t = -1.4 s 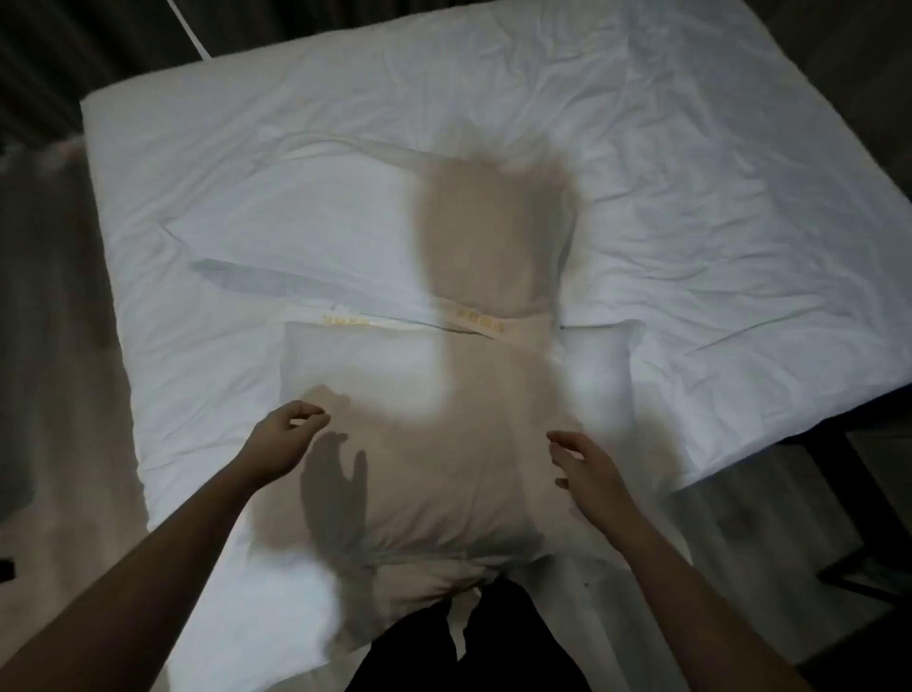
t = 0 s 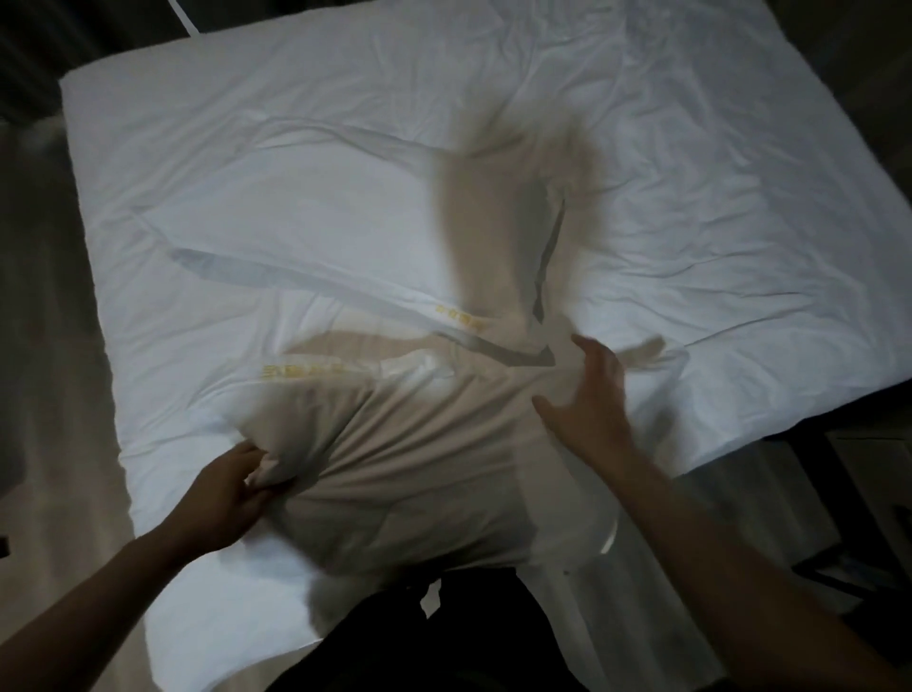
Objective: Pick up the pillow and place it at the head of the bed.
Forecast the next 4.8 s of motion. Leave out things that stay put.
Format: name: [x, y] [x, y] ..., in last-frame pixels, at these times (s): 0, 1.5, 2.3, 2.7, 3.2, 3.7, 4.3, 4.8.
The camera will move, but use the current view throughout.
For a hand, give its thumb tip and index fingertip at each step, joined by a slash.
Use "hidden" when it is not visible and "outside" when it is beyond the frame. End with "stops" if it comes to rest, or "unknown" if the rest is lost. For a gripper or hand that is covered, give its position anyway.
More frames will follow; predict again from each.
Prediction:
white pillow with yellow lettering: [435, 464] [701, 528] outside outside outside outside outside outside
left hand: [286, 487]/[288, 481] [618, 352]/[609, 355] outside outside outside outside outside outside
right hand: [531, 404]/[574, 346] [826, 545]/[866, 592] outside outside outside outside outside outside

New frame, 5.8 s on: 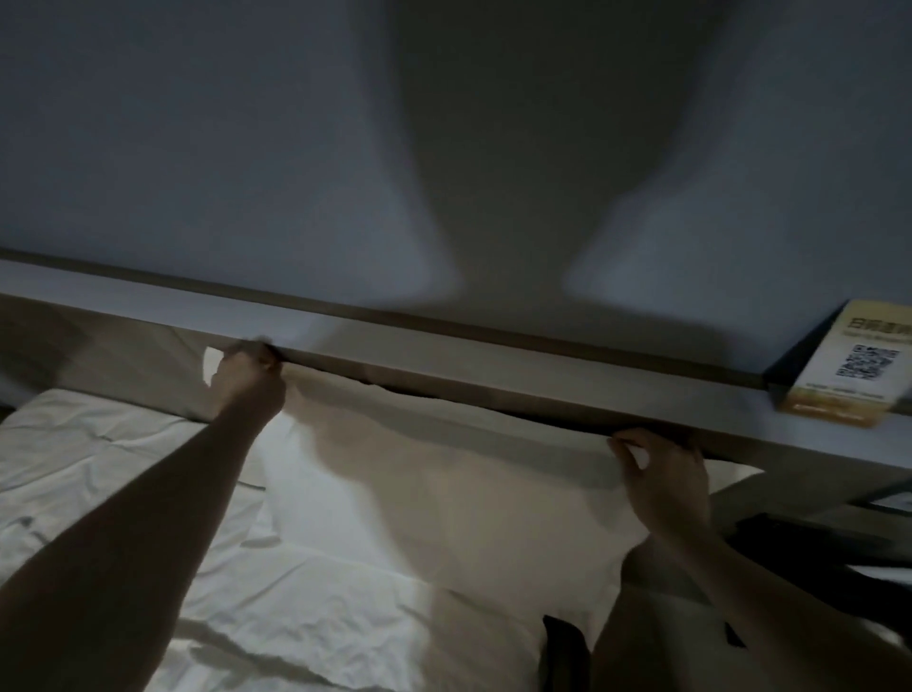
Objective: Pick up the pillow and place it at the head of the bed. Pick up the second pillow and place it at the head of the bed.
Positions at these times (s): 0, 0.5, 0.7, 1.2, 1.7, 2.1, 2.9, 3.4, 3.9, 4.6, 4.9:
white pillow with yellow lettering: [449, 502] [446, 492] [442, 495] [449, 493] [469, 506] [475, 508] [464, 492] [449, 488] [448, 477] [448, 413] [448, 413]
left hand: [275, 367]/[276, 361] [419, 444]/[406, 411] [429, 452]/[416, 414] [394, 484]/[376, 447] [338, 428]/[319, 379] [315, 402]/[309, 367] [282, 374]/[265, 359] [402, 480]/[375, 436] [405, 535]/[386, 487] outside outside
right hand: [616, 442]/[617, 439] [721, 470]/[723, 475] [727, 447]/[723, 451] [672, 483]/[696, 468] [498, 440]/[507, 440] [502, 428]/[499, 439] [520, 422]/[517, 417] [629, 481]/[633, 457] [661, 516]/[659, 480] outside outside

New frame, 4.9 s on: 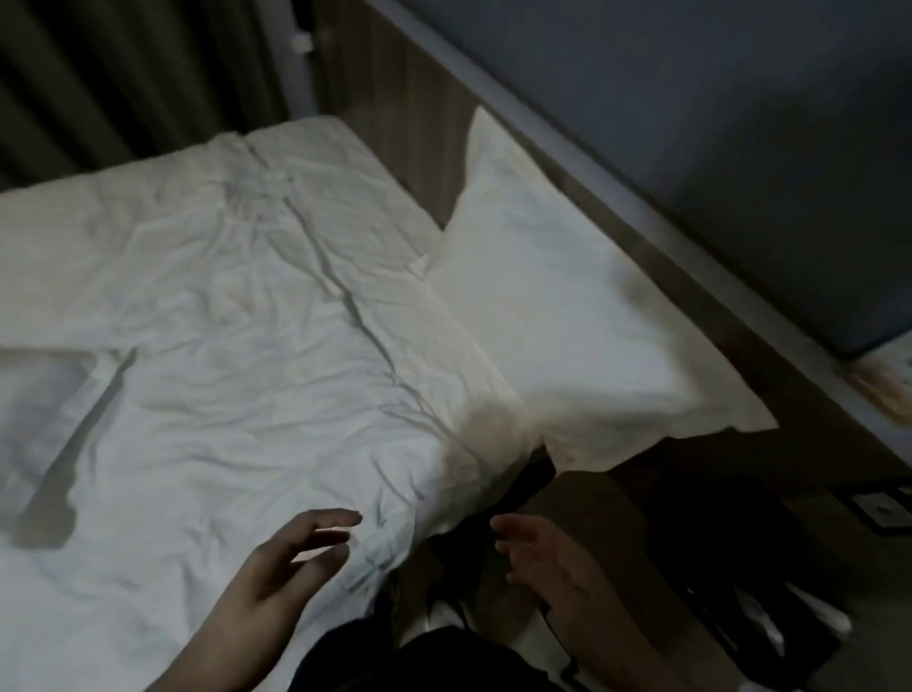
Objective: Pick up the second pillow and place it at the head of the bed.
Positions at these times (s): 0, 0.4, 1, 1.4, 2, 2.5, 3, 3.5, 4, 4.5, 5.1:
left hand: [336, 567]/[357, 538] outside outside outside outside unknown
right hand: [504, 563]/[492, 533] outside outside outside outside unknown

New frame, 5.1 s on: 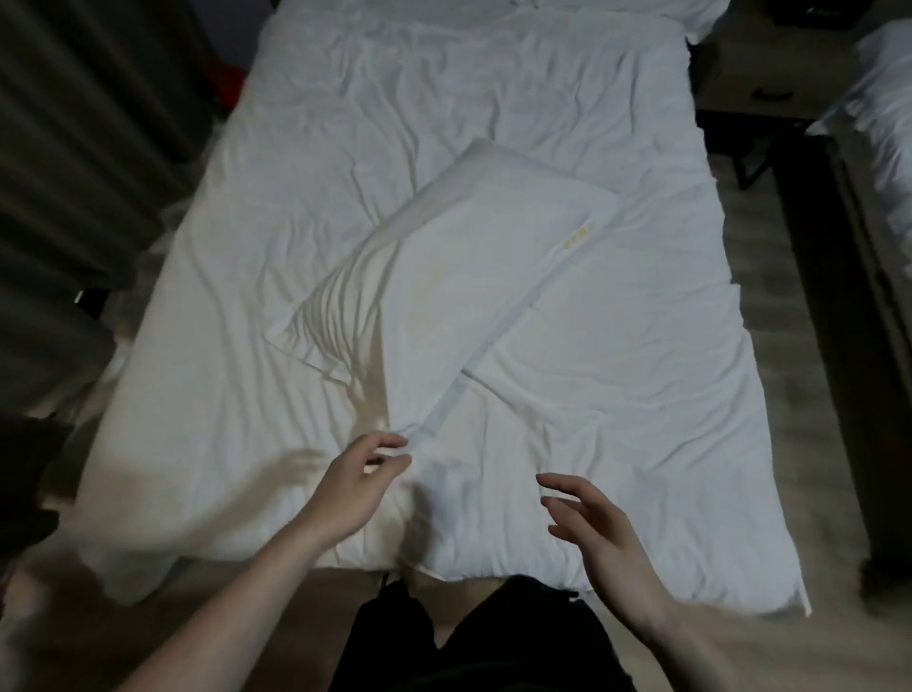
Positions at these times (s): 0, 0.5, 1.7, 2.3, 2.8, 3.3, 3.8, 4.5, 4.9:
white pillow with yellow lettering: [449, 278] [448, 283] [450, 398] [412, 385] [343, 463] [284, 490] [197, 479] [87, 342] [30, 253]
left hand: [409, 457]/[411, 447] [404, 385]/[391, 395] [313, 473]/[300, 438] [294, 460]/[274, 421] [147, 441]/[130, 357] [20, 474]/[34, 438] outside outside outside
right hand: [548, 502]/[537, 479] [453, 457]/[446, 440] [443, 447]/[460, 466] [346, 378]/[334, 375] [303, 482]/[285, 496] [116, 543]/[74, 568] [31, 498]/outside outside outside

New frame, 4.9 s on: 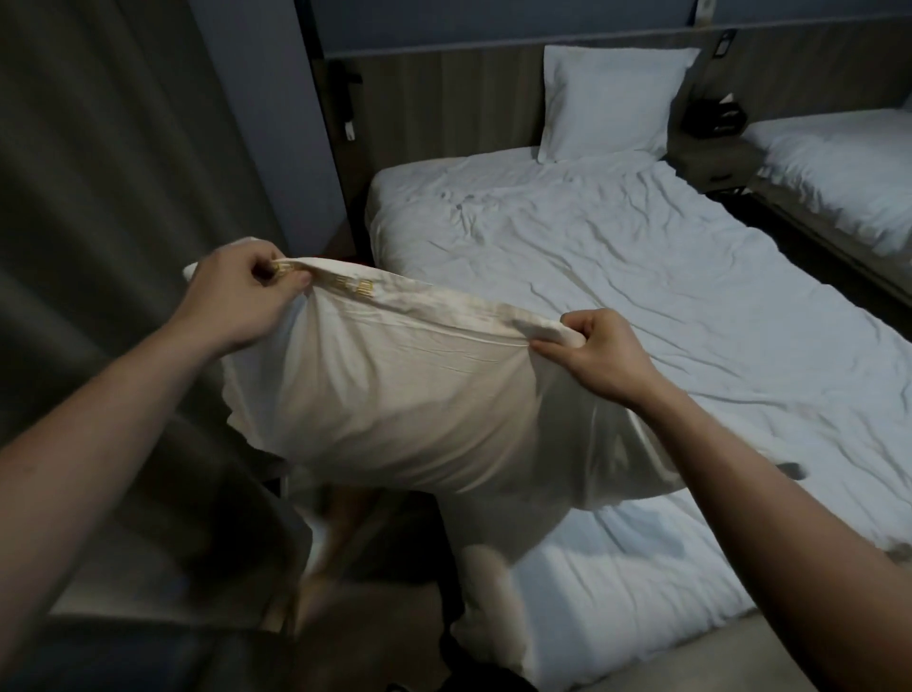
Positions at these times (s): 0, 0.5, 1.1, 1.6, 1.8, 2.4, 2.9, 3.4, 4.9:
white pillow with yellow lettering: [456, 399] [393, 338] [358, 211] [355, 177] [365, 163] [367, 111] [366, 98] [390, 106] [432, 124]
left hand: [307, 268]/[290, 283] [276, 220]/[265, 229] [257, 123]/[249, 136] [284, 87]/[277, 99] [300, 85]/[291, 95] [304, 68]/[295, 76] [320, 68]/[310, 69] [348, 90]/[343, 93] [383, 77]/[381, 85]
right hand: [534, 341]/[573, 357] [474, 276]/[513, 284] [421, 179]/[449, 180] [413, 148]/[441, 153] [420, 136]/[446, 139] [410, 95]/[429, 94] [413, 90]/[422, 83] [426, 100]/[434, 95] [469, 81]/[475, 95]

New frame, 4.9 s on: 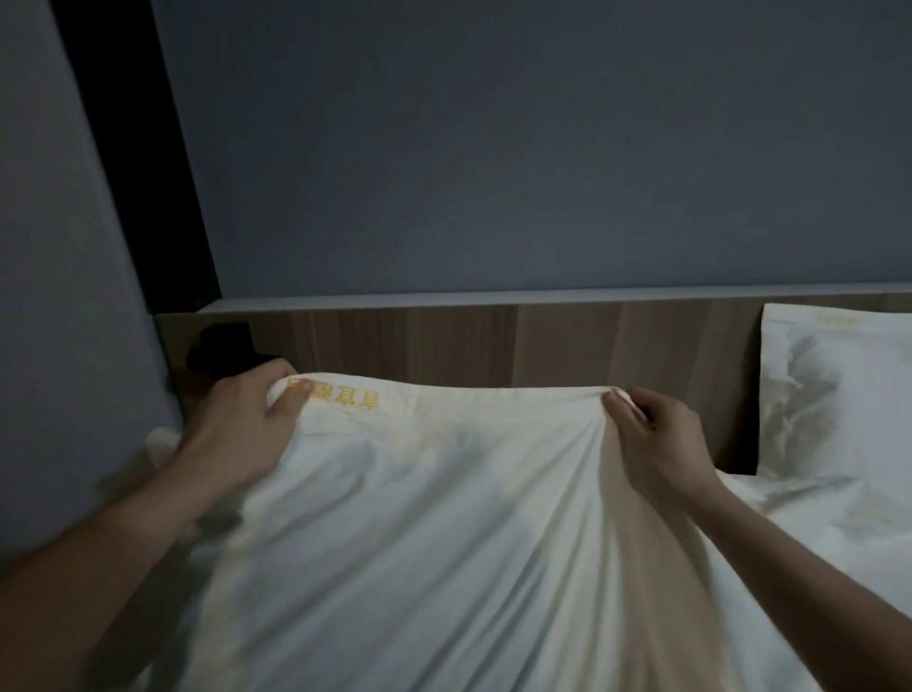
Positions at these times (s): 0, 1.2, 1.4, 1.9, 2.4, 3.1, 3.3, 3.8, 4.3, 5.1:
white pillow with yellow lettering: [470, 549] [488, 448] [485, 462] [502, 478] [509, 474] [514, 457] [511, 464] [509, 466] [514, 485] [510, 463]
left hand: [306, 377]/[294, 402] [367, 325]/[360, 326] [365, 351]/[356, 347] [436, 389]/[435, 364] [438, 376]/[430, 362] [428, 352]/[422, 343] [437, 362]/[437, 352] [419, 355]/[416, 351] [349, 377]/[349, 372] [342, 352]/[345, 342]
right hand: [610, 395]/[634, 437] [592, 330]/[600, 351] [577, 351]/[591, 369] [665, 401]/[681, 378] [680, 382]/[661, 380] [704, 329]/[693, 328] [685, 347]/[678, 346] [684, 349]/[674, 342] [544, 382]/[530, 379] [551, 351]/[556, 354]

